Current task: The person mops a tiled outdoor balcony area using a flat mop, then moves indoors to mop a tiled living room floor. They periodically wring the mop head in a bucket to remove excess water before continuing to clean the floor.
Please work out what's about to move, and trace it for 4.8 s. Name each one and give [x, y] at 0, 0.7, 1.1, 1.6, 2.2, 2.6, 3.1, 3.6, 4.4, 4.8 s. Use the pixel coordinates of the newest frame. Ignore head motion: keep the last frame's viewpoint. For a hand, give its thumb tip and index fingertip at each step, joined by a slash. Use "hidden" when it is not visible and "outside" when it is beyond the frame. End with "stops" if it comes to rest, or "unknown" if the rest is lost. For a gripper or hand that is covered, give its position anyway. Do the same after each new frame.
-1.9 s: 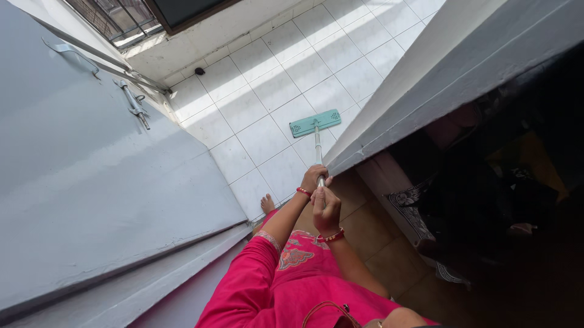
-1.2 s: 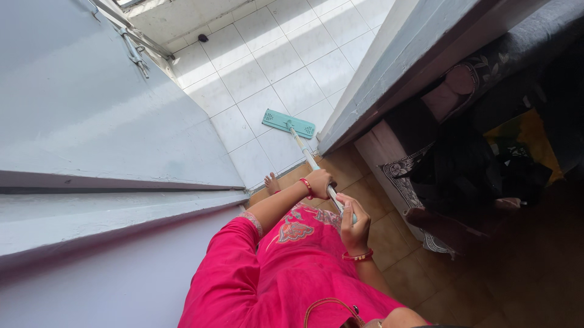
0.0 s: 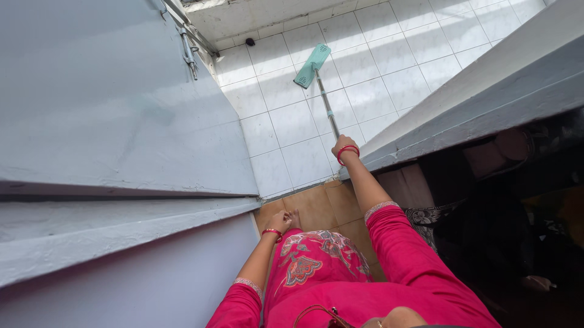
flat mop with teal head and metal handle: [314, 67] [294, 212] [282, 185] [247, 93] [267, 118] [303, 188] [301, 200] [281, 160] [261, 94] [314, 170]
left hand: [293, 219]/[289, 212] [366, 271]/[352, 273] [349, 240]/[339, 244] [287, 190]/[275, 172] [303, 207]/[290, 187] [366, 263]/[362, 256] [341, 244]/[333, 244] [323, 225]/[316, 229] [294, 179]/[283, 156] [342, 216]/[335, 207]
right hand: [337, 148]/[342, 144] [366, 309]/[363, 302] [346, 272]/[344, 261] [285, 163]/[287, 157] [325, 186]/[326, 186] [365, 282]/[365, 274] [340, 283]/[340, 293] [314, 252]/[316, 262] [289, 166]/[292, 172] [338, 256]/[341, 263]

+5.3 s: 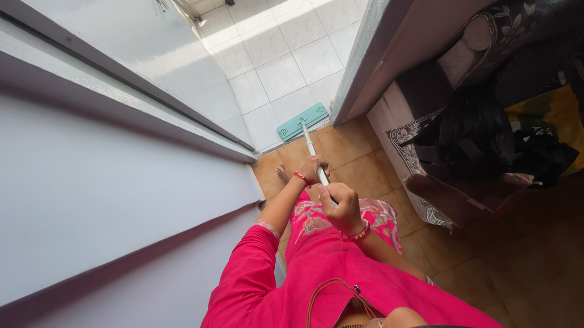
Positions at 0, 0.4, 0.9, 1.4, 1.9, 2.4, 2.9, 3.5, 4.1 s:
flat mop with teal head and metal handle: [303, 122] [285, 137] [294, 135] [297, 130] [280, 97] outside outside [282, 55] [306, 67]
left hand: [327, 173]/[322, 171] [310, 178]/[308, 174] [341, 162]/[333, 162] [334, 181]/[329, 179] [314, 179]/[310, 177] [259, 125]/[243, 107] [255, 107]/[238, 96] [319, 118]/[313, 117] [346, 132]/[335, 136]
right hand: [322, 187]/[324, 197] [311, 182]/[311, 193] [335, 177]/[338, 186] [338, 197]/[341, 209] [318, 201]/[322, 209] [239, 88]/[244, 92] [222, 30]/[231, 38] [287, 117]/[293, 124] [319, 124]/[322, 135]

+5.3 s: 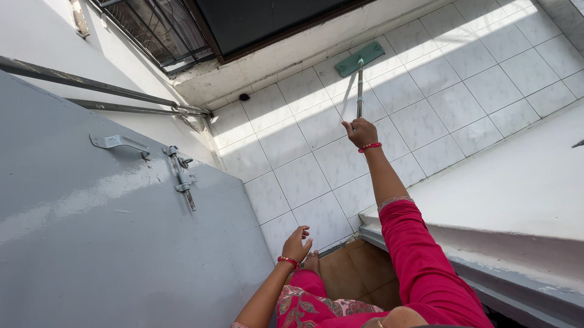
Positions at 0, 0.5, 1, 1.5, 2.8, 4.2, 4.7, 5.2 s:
flat mop with teal head and metal handle: [360, 61] [402, 174] [421, 305] [406, 238] [333, 110] [339, 38] [370, 58] [392, 21]
left hand: [311, 239]/[308, 228] [372, 257]/[367, 236] outside outside [365, 191]/[354, 192] [360, 89]/[357, 96] [412, 132]/[396, 133] [398, 123]/[397, 119]
right hand: [344, 122]/[350, 132] [358, 249]/[359, 252] outside outside [351, 193]/[347, 202] [363, 67]/[357, 83] [391, 115]/[389, 129] [406, 117]/[406, 114]

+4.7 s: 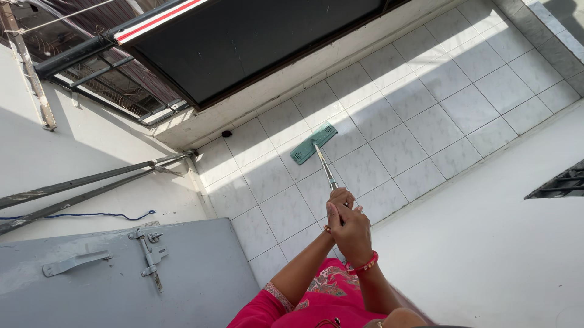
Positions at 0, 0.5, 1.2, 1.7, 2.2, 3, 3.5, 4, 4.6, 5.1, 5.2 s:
flat mop with teal head and metal handle: [314, 144] [346, 84] [295, 110] [246, 152] [220, 207] [210, 216] [206, 231] [200, 210] [246, 198] [202, 248] [196, 267]
left hand: [362, 206]/[346, 208] [363, 175]/[360, 172] [312, 185]/[310, 186] [279, 217]/[276, 217] [291, 267]/[286, 266] [285, 265]/[280, 264] [281, 259]/[278, 251] [273, 226]/[278, 228] [301, 231]/[302, 234] [269, 286]/[269, 288] [275, 297]/[269, 297]
right hand: [331, 207]/[332, 217] [364, 178]/[365, 172] [305, 199]/[303, 201] [268, 237]/[270, 240] [285, 290]/[282, 293] [283, 283]/[276, 278] [277, 276]/[276, 276] [270, 241]/[265, 232] [308, 258]/[305, 254] outside/[283, 309] outside

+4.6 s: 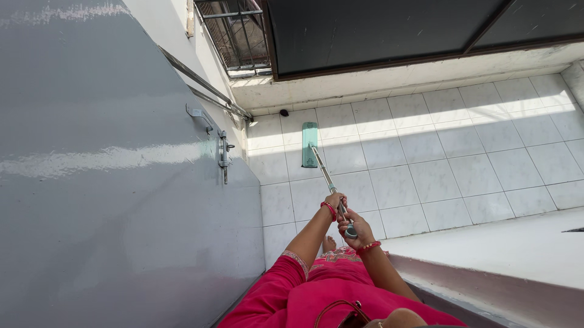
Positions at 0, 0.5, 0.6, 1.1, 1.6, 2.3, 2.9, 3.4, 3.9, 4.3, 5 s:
flat mop with teal head and metal handle: [310, 145] [258, 172] [248, 184] [247, 172] [256, 167] [307, 294] [310, 280] [292, 182] [308, 272] outside outside
left hand: [344, 191]/[344, 193] [298, 228]/[297, 231] [300, 241]/[292, 241] [291, 236]/[279, 231] [292, 248]/[296, 228] outside outside [296, 311]/[288, 283] outside/[337, 312] outside outside
right hand: [345, 212]/[343, 209] [301, 262]/[306, 250] [304, 280]/[304, 265] [294, 288]/[290, 276] [302, 262]/[297, 249] outside outside [303, 267]/[306, 255] outside outside outside

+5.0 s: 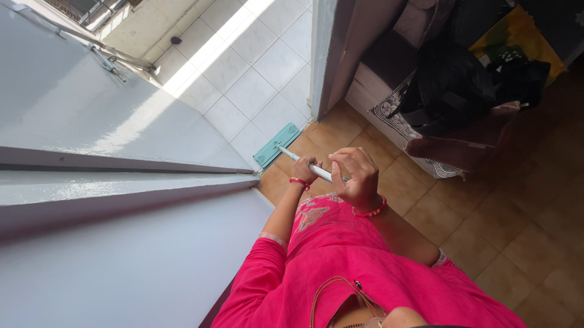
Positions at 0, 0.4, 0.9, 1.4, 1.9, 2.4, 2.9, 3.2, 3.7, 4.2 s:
flat mop with teal head and metal handle: [277, 145] [283, 155] [389, 194] outside outside outside outside outside outside outside
left hand: [322, 163]/[315, 167] [328, 167]/[321, 168] [406, 220]/[402, 213] outside outside outside outside outside outside outside
right hand: [336, 162]/[333, 156] [357, 177]/[349, 183] [466, 264]/[452, 243] outside outside outside outside outside outside outside

